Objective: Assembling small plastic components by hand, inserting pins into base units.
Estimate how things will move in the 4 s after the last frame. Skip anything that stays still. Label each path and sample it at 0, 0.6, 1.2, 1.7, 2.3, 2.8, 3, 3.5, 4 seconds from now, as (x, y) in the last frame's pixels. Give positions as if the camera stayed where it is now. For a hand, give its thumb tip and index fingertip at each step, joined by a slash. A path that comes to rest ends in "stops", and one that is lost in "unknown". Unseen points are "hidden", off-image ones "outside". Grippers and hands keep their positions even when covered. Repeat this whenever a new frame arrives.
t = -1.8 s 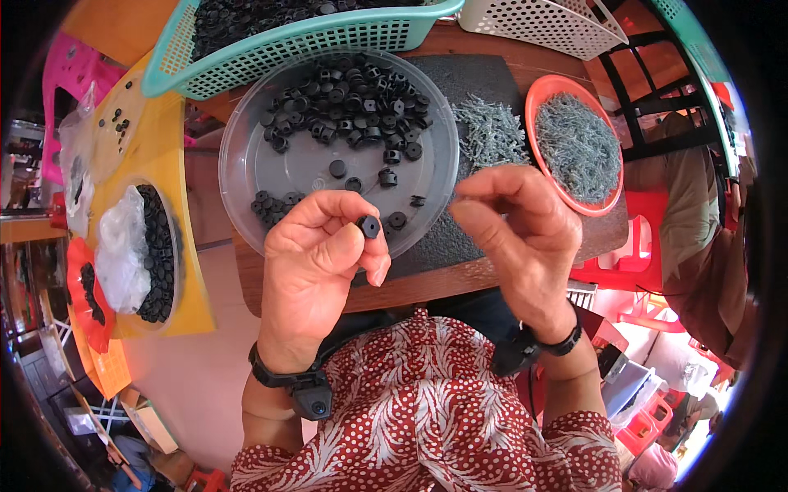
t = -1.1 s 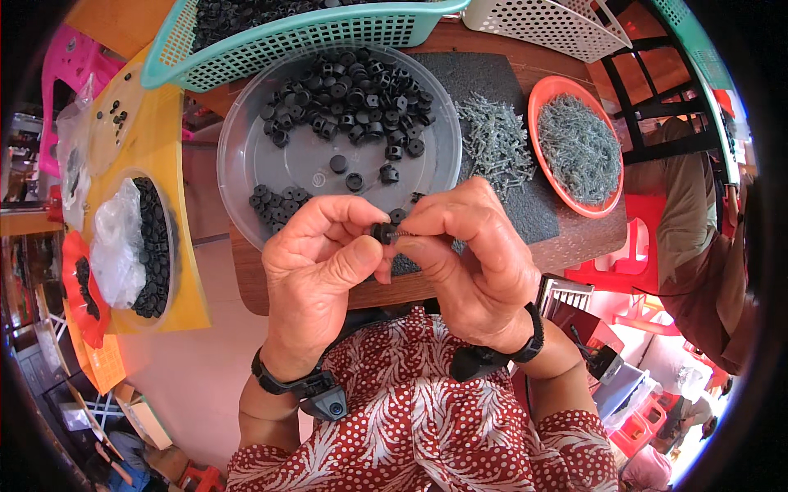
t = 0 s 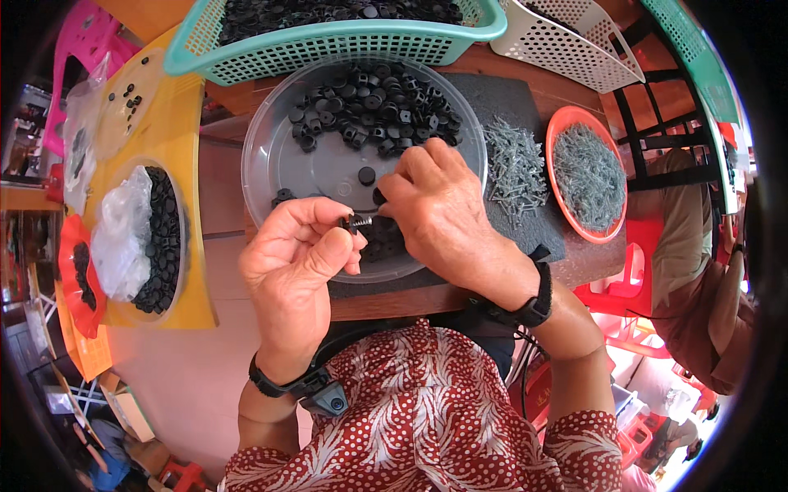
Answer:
black plastic plunger cap: (348, 223) (354, 203) (368, 213) (383, 230) (406, 241) (402, 243) stops
small metal spring: (363, 221) (370, 200) (378, 218) (396, 227) (420, 236) (413, 240) hidden hidden hidden
black plastic barrel housing: (379, 196) (381, 220) (389, 230) (407, 231) (428, 232) (421, 237) stops
left hand: (339, 229)/(341, 210) (348, 203)/(347, 189) (353, 216)/(361, 199) (372, 233)/(371, 213) (407, 254)/(391, 225) (408, 254)/(390, 234) (409, 255)/(391, 235) stops
right hand: (402, 205)/(399, 190) (404, 230)/(401, 213) (407, 236)/(407, 218) (407, 250)/(414, 218) (438, 239)/(426, 204) (432, 248)/(426, 209) stops

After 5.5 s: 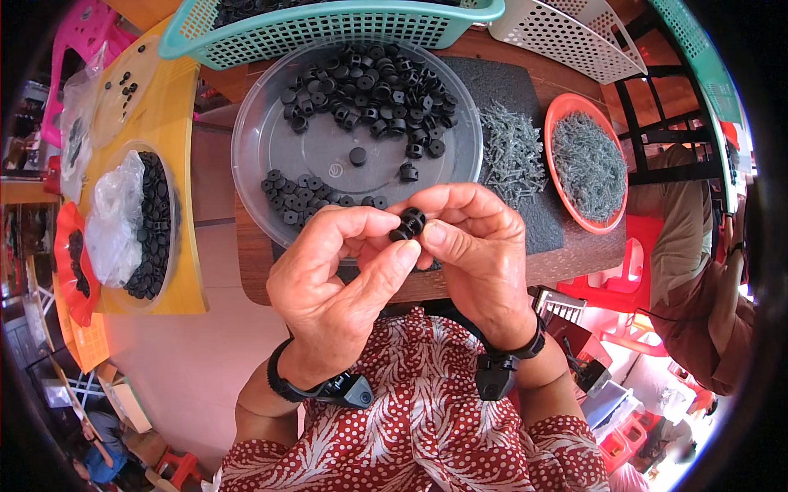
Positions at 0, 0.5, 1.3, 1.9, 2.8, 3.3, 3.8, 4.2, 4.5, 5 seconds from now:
black plastic plunger cap: (399, 232) (398, 238) (413, 257) (413, 257) (418, 265) (423, 259) (533, 122) hidden hidden hidden
black plastic barrel housing: (412, 221) (408, 228) (415, 242) (418, 243) (422, 257) (425, 254) (533, 118) hidden hidden hidden
left hand: (406, 242)/(387, 221) (407, 248)/(387, 206) (418, 266)/(406, 215) (424, 269)/(411, 217) (431, 279)/(409, 234) (435, 270)/(409, 238) (363, 238)/(340, 187) (335, 212)/(329, 181) (414, 215)/(437, 190) (412, 206)/(418, 203)
right hand: (427, 229)/(420, 196) (426, 232)/(420, 206) (431, 243)/(431, 223) (431, 244)/(432, 228) (434, 263)/(440, 252) (436, 277)/(442, 244) (537, 127)/(529, 112) (594, 2)/(600, 8) (571, 2)/outside (532, 176)/(532, 167)

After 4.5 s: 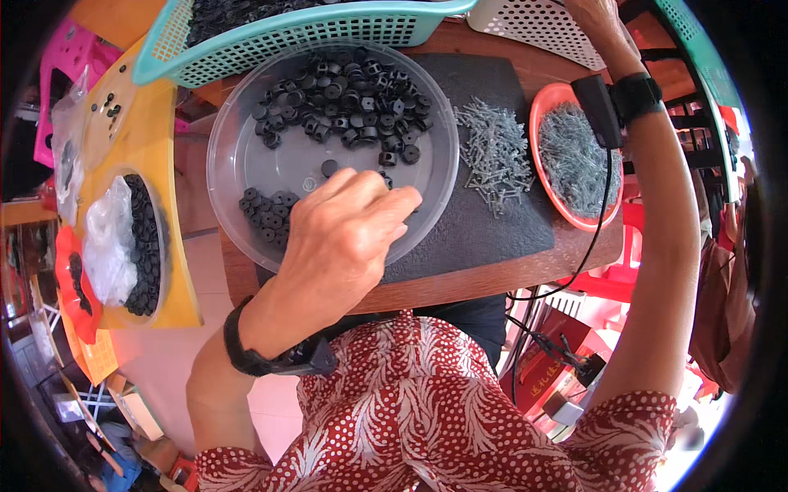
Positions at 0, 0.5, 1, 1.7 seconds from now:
black plastic plunger cap: (409, 205) (404, 206) (352, 215) (380, 242)
left hand: (390, 224)/(410, 199) (388, 214)/(394, 211) (338, 223)/(345, 205) (374, 259)/(370, 226)
right hand: outside (515, 175)/(513, 166) (477, 193)/(489, 191) (463, 220)/(456, 199)

